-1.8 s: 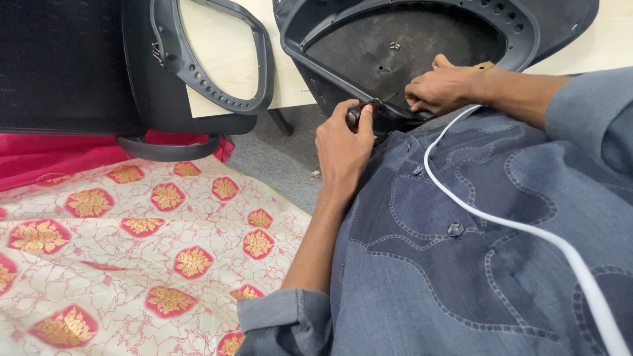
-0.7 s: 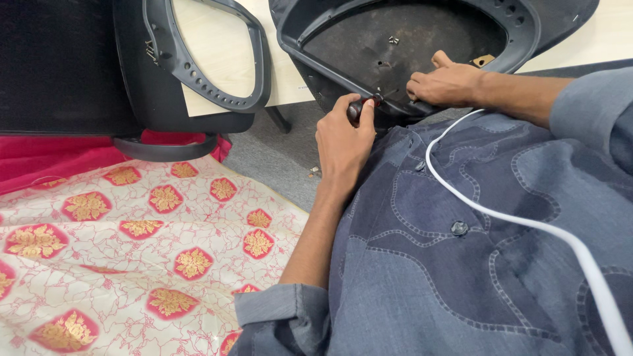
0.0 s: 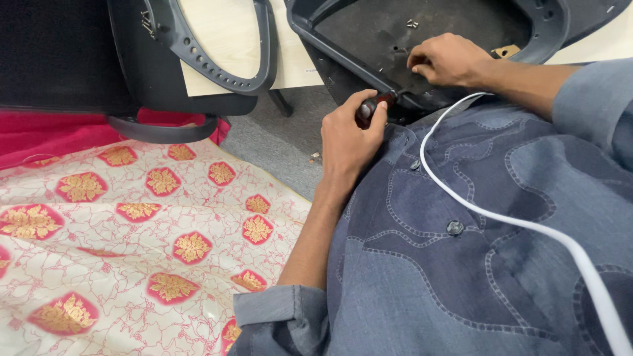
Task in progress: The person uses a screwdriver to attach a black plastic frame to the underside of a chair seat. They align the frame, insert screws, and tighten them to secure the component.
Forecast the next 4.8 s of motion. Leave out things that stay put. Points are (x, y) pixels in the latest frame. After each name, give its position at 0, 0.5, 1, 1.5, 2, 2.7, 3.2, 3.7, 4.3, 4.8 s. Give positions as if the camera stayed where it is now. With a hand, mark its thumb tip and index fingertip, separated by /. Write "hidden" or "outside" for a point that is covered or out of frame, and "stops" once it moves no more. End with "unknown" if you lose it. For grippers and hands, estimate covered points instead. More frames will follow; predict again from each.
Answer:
red and black screwdriver: (383, 102) (394, 92) (395, 85) (399, 84) (415, 88) (403, 78) (368, 103) (373, 127) (402, 107) (459, 73)
black plastic armrest frame with holes: (534, 8) (534, 8) (534, 8) (534, 8) (534, 8) outside outside outside outside outside
left hand: (383, 101)/(373, 88) (396, 103)/(393, 81) (394, 98)/(389, 78) (393, 98)/(388, 80) (413, 97)/(408, 80) (381, 64)/(376, 79) (331, 98)/(353, 105) (350, 93)/(361, 110) (413, 69)/(400, 83) (495, 20)/(469, 45)
right hand: (417, 71)/(412, 66) (402, 67)/(392, 58) (400, 65)/(399, 60) (414, 50)/(409, 46) (442, 35)/(440, 32) (496, 24)/(493, 11) (499, 48)/(496, 57) (499, 48)/(498, 47) (530, 64)/(517, 48) (603, 71)/(595, 54)

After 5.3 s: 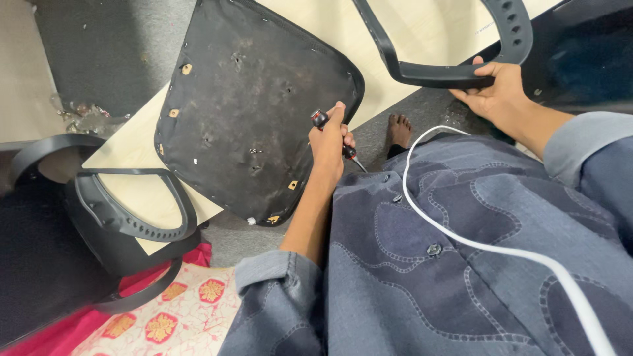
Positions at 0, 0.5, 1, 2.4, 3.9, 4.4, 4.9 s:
red and black screwdriver: (342, 144) (340, 145) (333, 155) (247, 231) (255, 200) (249, 189) (200, 179)
black plastic armrest frame with holes: (504, 8) (518, 10) outside stops
small metal screws: (254, 151) (254, 151) (254, 151) hidden hidden hidden (213, 171)
left hand: (339, 106)/(344, 108) (339, 115)/(342, 114) (335, 125)/(338, 122) (263, 196)/(266, 200) (271, 169)/(272, 165) (263, 164)/(259, 164) (244, 166)/(217, 161)
right hand: (479, 73)/(476, 65) (498, 43)/(483, 50) (449, 59)/(435, 59) (283, 141)/(257, 139) (299, 140)/(283, 143) (289, 142)/(279, 137) (275, 135)/(272, 121)

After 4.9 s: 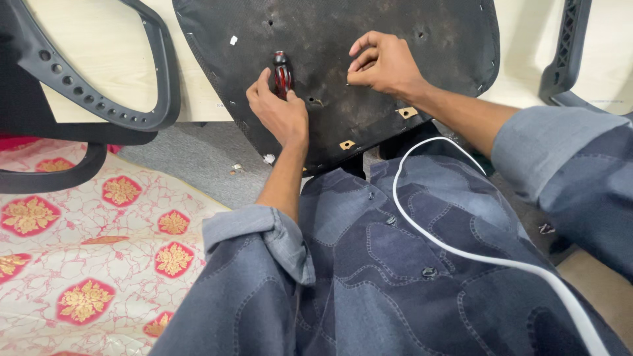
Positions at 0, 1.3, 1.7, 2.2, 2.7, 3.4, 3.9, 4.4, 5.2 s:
small metal screws: (349, 83) (297, 129) (315, 112) (393, 77) hidden hidden hidden hidden hidden
left hand: (291, 93)/(265, 70) (287, 109)/(305, 97) (303, 88)/(325, 78) (355, 43)/(376, 32) (414, 14)/(412, 43) (490, 13)/(490, 17) (514, 39)/(502, 34) (484, 75)/(473, 67) (475, 86)/(465, 84)
right hand: (351, 76)/(354, 57) (348, 76)/(340, 71) (349, 78)/(346, 67) (392, 65)/(379, 51) (450, 11)/(419, 23) (477, 20)/(459, 20) (481, 46)/(475, 41) (480, 46)/(472, 46) (475, 56)/(471, 54)

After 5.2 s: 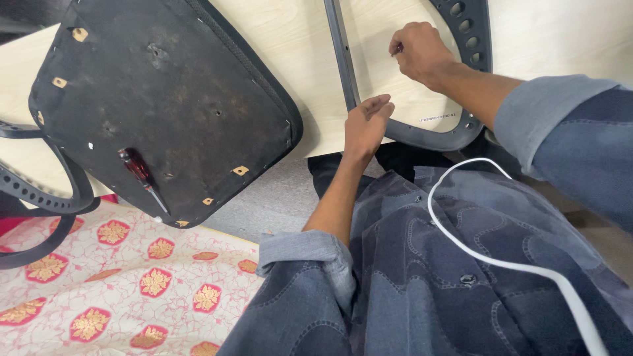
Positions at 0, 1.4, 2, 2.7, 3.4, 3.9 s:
red and black screwdriver: (143, 178) (143, 178) (143, 178) (143, 178) (191, 152) (222, 142)
black chair seat: (163, 109) (163, 109) (163, 109) (163, 109) (163, 109) (205, 109)
left hand: (389, 106)/(386, 98) (299, 142)/(303, 128) (259, 185)/(262, 171) (212, 211)/(213, 195) (171, 179)/(179, 166) (139, 130)/(128, 121)
right hand: (400, 56)/(395, 54) (361, 72)/(360, 64) (312, 140)/(311, 127) (224, 168)/(228, 157) (213, 163)/(239, 139) (252, 150)/(260, 140)

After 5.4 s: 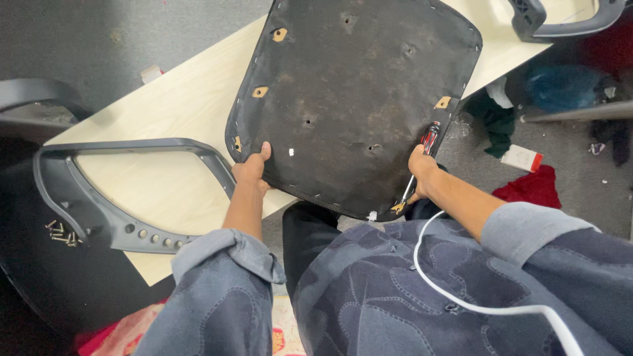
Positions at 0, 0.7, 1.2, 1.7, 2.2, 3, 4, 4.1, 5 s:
red and black screwdriver: (423, 158) (421, 163) (421, 174) (450, 100) (409, 155) (414, 153) (426, 149) (427, 133) (425, 132)
black chair seat: (356, 99) (321, 89) (320, 97) (308, 88) (313, 87) (311, 97) (296, 118) (292, 115) (287, 104)
left hand: (268, 145)/(255, 154) (300, 195)/(296, 230) (288, 189)/(265, 196) (349, 178)/(350, 191) (258, 142)/(265, 158) (269, 148)/(277, 153) (271, 201)/(286, 204) (272, 197)/(288, 199) (306, 168)/(320, 170)
right hand: (419, 146)/(421, 161) (426, 157)/(412, 176) (418, 170)/(408, 174) (453, 96)/(444, 101) (405, 148)/(390, 152) (409, 144)/(390, 152) (426, 138)/(408, 143) (428, 123)/(410, 129) (421, 129)/(414, 132)

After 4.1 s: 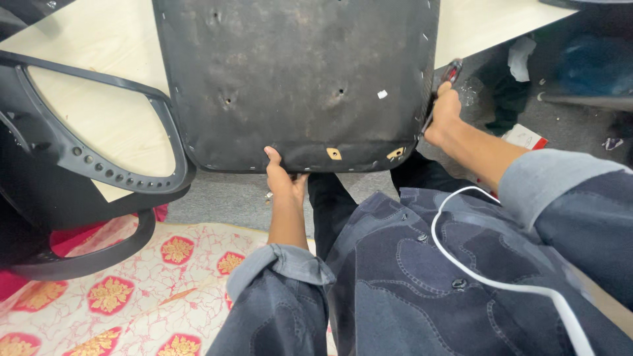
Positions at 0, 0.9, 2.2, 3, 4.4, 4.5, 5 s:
red and black screwdriver: (442, 94) (440, 93) (463, 48) hidden (434, 3) (434, 3) hidden
black chair seat: (292, 54) (287, 40) (229, 54) (225, 62) (221, 55) (232, 45) (311, 10)
metal hex key: hidden hidden hidden hidden (410, 59) (422, 55) hidden
left hand: (265, 147)/(283, 150) (304, 118)/(320, 123) (187, 147)/(195, 136) (204, 156)/(213, 147) (230, 146)/(232, 145) (240, 140)/(242, 139) (304, 94)/(306, 96)
right hand: (445, 82)/(425, 87) (436, 89)/(428, 92) (462, 52)/(465, 55) (435, 27)/(441, 25) (409, 54)/(399, 52) (424, 46)/(416, 43) (446, 49)/(465, 38)

